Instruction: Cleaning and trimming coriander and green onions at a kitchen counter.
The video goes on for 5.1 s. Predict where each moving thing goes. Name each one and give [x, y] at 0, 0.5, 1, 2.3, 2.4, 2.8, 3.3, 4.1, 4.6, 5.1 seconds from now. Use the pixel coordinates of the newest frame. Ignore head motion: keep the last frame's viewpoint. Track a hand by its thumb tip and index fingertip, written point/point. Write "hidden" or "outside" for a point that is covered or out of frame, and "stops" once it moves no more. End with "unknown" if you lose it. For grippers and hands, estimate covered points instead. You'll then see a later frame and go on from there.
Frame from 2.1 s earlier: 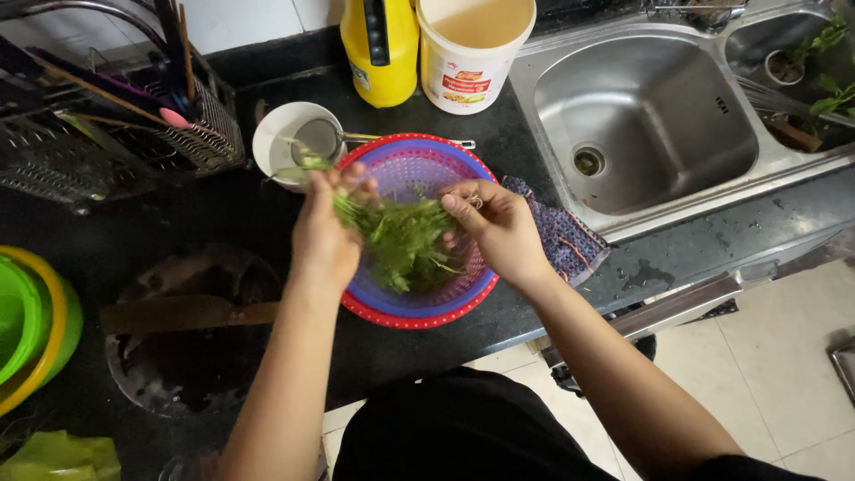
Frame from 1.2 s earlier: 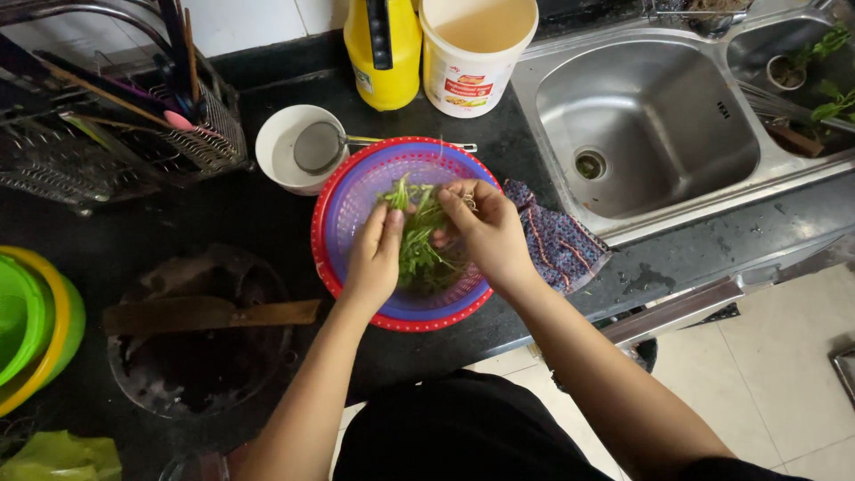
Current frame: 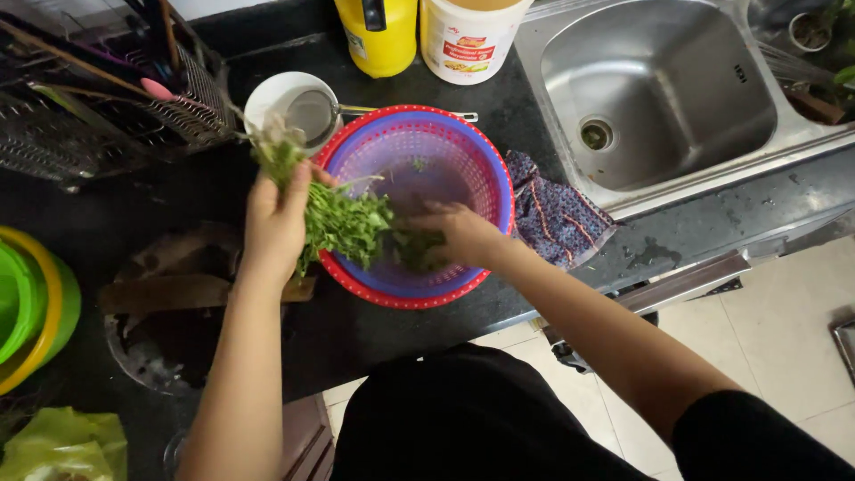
bunch of coriander: [325, 211] [245, 218] [269, 251] [296, 262] [290, 266] [299, 278] [300, 279] [52, 455] [77, 418] [399, 384]
wooden-handled knife: [200, 293] [200, 293] [200, 293] [200, 293] [200, 293] [200, 293] [200, 293] [29, 367] [68, 318] [517, 473]
left hand: [301, 165]/[317, 173] [113, 188]/[144, 180] [140, 223]/[169, 213] [185, 250]/[222, 237] [202, 242]/[235, 232] [254, 238]/[267, 216] [261, 232]/[283, 210] [20, 370]/[82, 375] [95, 361]/[126, 367] [455, 357]/[449, 367]
right hand: [428, 255]/[419, 224] [434, 258]/[425, 244] [413, 224]/[408, 209] [434, 202]/[442, 191] [416, 202]/[427, 191] [331, 188]/[336, 214] [302, 245]/[289, 233] [233, 306]/[224, 286] [225, 335]/[235, 276] [513, 417]/[485, 412]

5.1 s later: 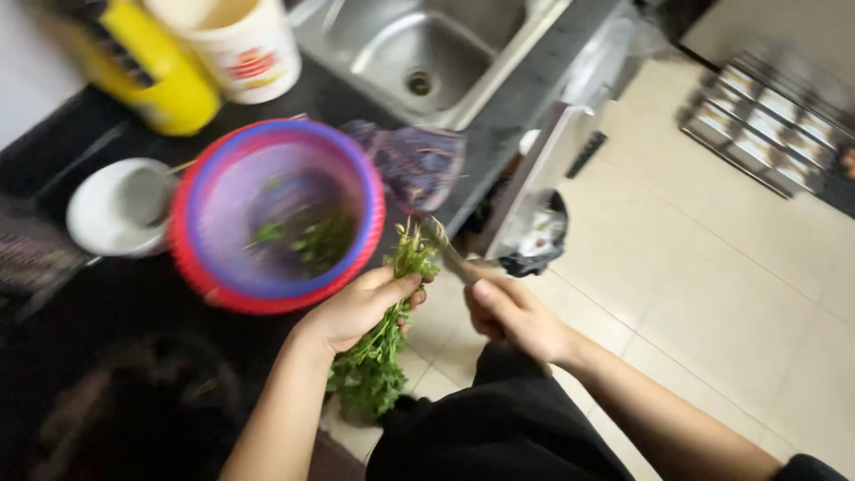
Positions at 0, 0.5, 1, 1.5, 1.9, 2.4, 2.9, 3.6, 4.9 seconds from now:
bunch of coriander: [383, 325] [569, 238] [510, 233] [514, 221] [514, 231] [504, 204] [507, 200] [504, 224] [494, 240]
wooden-handled knife: [457, 265] [641, 195] [613, 183] [594, 183] [609, 175] [603, 167] [616, 166] [610, 168] [618, 177]
left hand: [414, 274]/[416, 287] [612, 219]/[603, 230] [571, 222]/[559, 229] [563, 204]/[561, 209] [565, 207]/[557, 208] [553, 193]/[555, 194] [554, 190]/[554, 191] [547, 197]/[540, 199] [537, 207]/[534, 213]
right hand: [478, 281]/[461, 298] [642, 218]/[605, 215] [602, 186]/[596, 205] [587, 177]/[573, 200] [602, 170]/[593, 196] [597, 168]/[588, 187] [614, 166]/[605, 189] [604, 179]/[597, 172] [611, 159]/[593, 179]

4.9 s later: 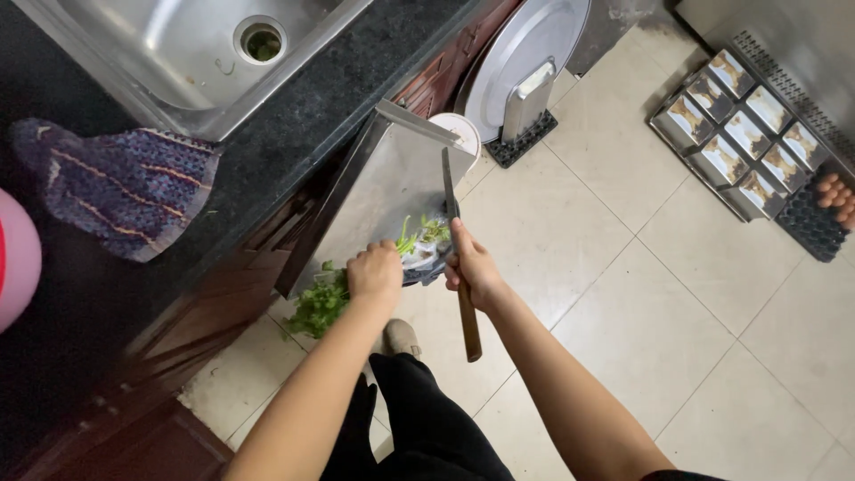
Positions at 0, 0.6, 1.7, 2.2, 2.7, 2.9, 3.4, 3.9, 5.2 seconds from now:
bunch of coriander: [331, 294] [228, 391] outside outside outside outside outside outside outside
wooden-handled knife: [457, 247] [410, 291] [213, 315] outside outside outside stops
left hand: [388, 254]/[388, 258] [185, 344]/[208, 330] outside outside outside outside outside outside outside
right hand: [456, 220]/[446, 232] [403, 270]/[376, 282] [135, 331]/[162, 336] [3, 316]/outside outside outside outside outside outside

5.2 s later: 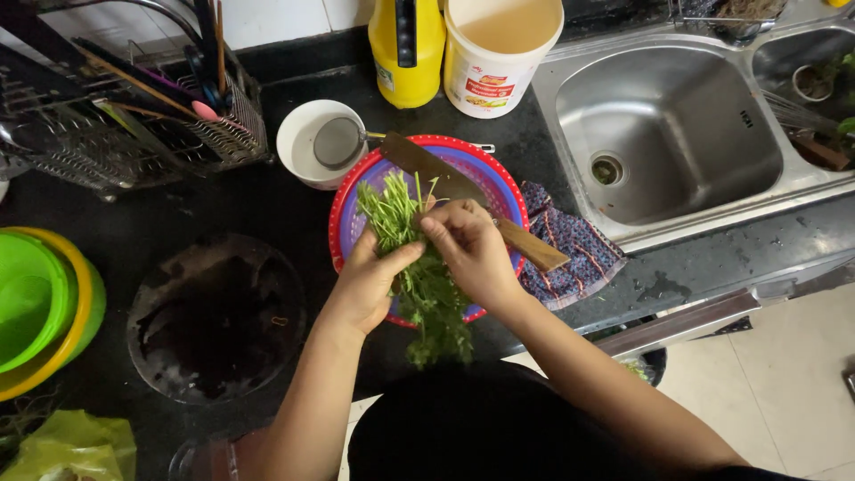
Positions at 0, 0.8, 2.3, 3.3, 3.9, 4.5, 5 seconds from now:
bunch of coriander: [418, 267] [413, 269] [412, 269] [424, 246] [408, 234] [441, 267] [443, 261]
wooden-handled knife: [468, 198] [468, 198] [468, 198] [468, 198] [472, 202] [502, 182] [500, 194]
left hand: [432, 239]/[412, 203] [427, 260]/[416, 217] [402, 256]/[418, 204] [416, 221]/[430, 187] [436, 237]/[436, 222] [423, 279]/[419, 235] [419, 250]/[423, 240]
right hand: [423, 224]/[423, 224] [465, 163]/[464, 164] [494, 200]/[492, 176] [767, 322]/[768, 320] [501, 250]/[503, 218] [531, 248]/[540, 214] [527, 259]/[536, 230]

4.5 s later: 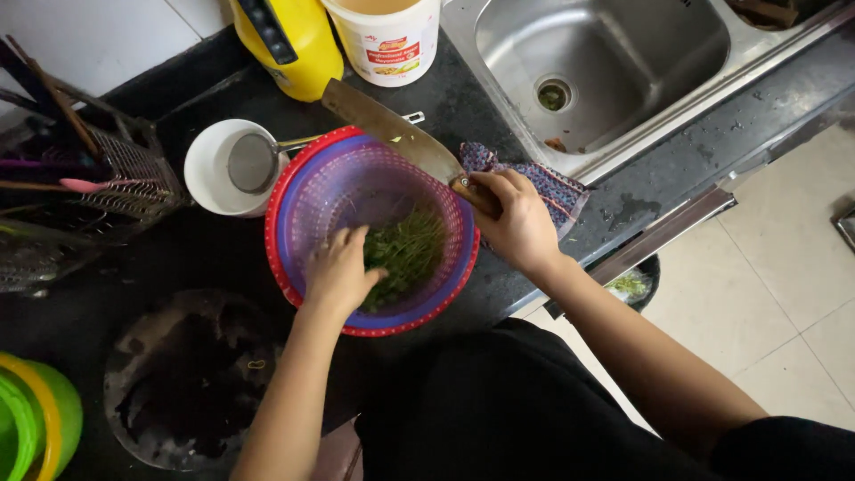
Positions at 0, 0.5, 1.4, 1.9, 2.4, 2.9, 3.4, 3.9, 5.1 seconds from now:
bunch of coriander: [398, 254] [398, 247] [370, 242] [359, 246] [341, 246] [323, 252] [311, 256] [308, 259] [340, 269]
wooden-handled knife: [425, 154] [429, 166] [433, 166] [422, 181] [420, 190] stops
left hand: [382, 271]/[367, 229] [370, 244]/[372, 232] [358, 229]/[343, 222] [345, 226]/[352, 217] [322, 229]/[331, 219] [301, 234]/[311, 224] [288, 241]/[297, 229] [282, 251]/[288, 237] [319, 274]/[323, 263]
right hand: [472, 213]/[471, 176] [473, 225]/[473, 193] [476, 231]/[476, 195] [451, 229]/[454, 196] [408, 270]/[400, 265] [370, 244]/[364, 238] [367, 243]/[367, 232] [361, 239]/[361, 224] [509, 208]/[506, 198]

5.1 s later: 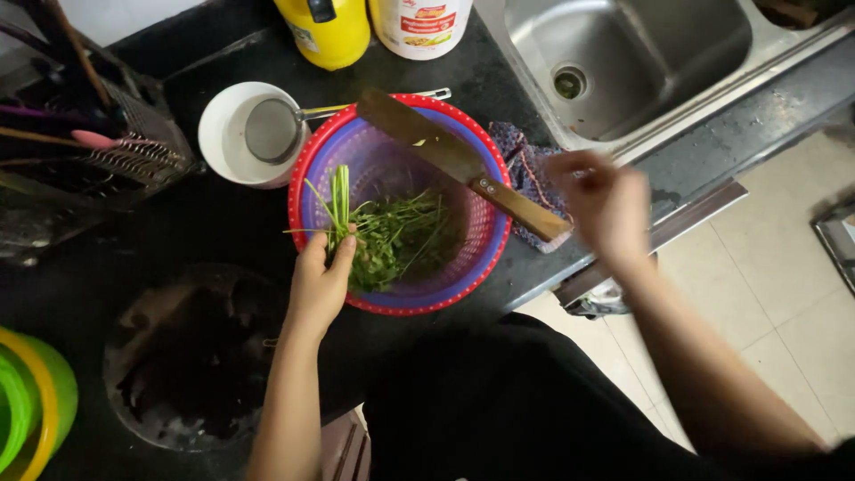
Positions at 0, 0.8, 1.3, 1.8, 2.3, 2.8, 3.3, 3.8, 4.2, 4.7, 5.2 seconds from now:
bunch of coriander: [371, 238] [391, 227] [400, 236] stops
left hand: [352, 242]/[353, 232] [417, 249]/[412, 235] [370, 239]/[360, 233] [372, 232]/[364, 233] [327, 230]/[320, 228] [468, 269]/[473, 257] [346, 186]/[350, 186] [383, 185]/[381, 184] [392, 204]/[396, 181] [390, 231]/[404, 218] [401, 195]/[401, 185]
right hand: [555, 179]/[553, 168] [699, 220]/[705, 233] [640, 186]/[644, 185] [620, 185]/[625, 184] [603, 186]/[605, 178] [467, 251]/[454, 241] [611, 189]/[594, 181] [748, 193]/[721, 186] [717, 236]/[733, 238] [697, 209]/[695, 203] [682, 193]/[677, 180]

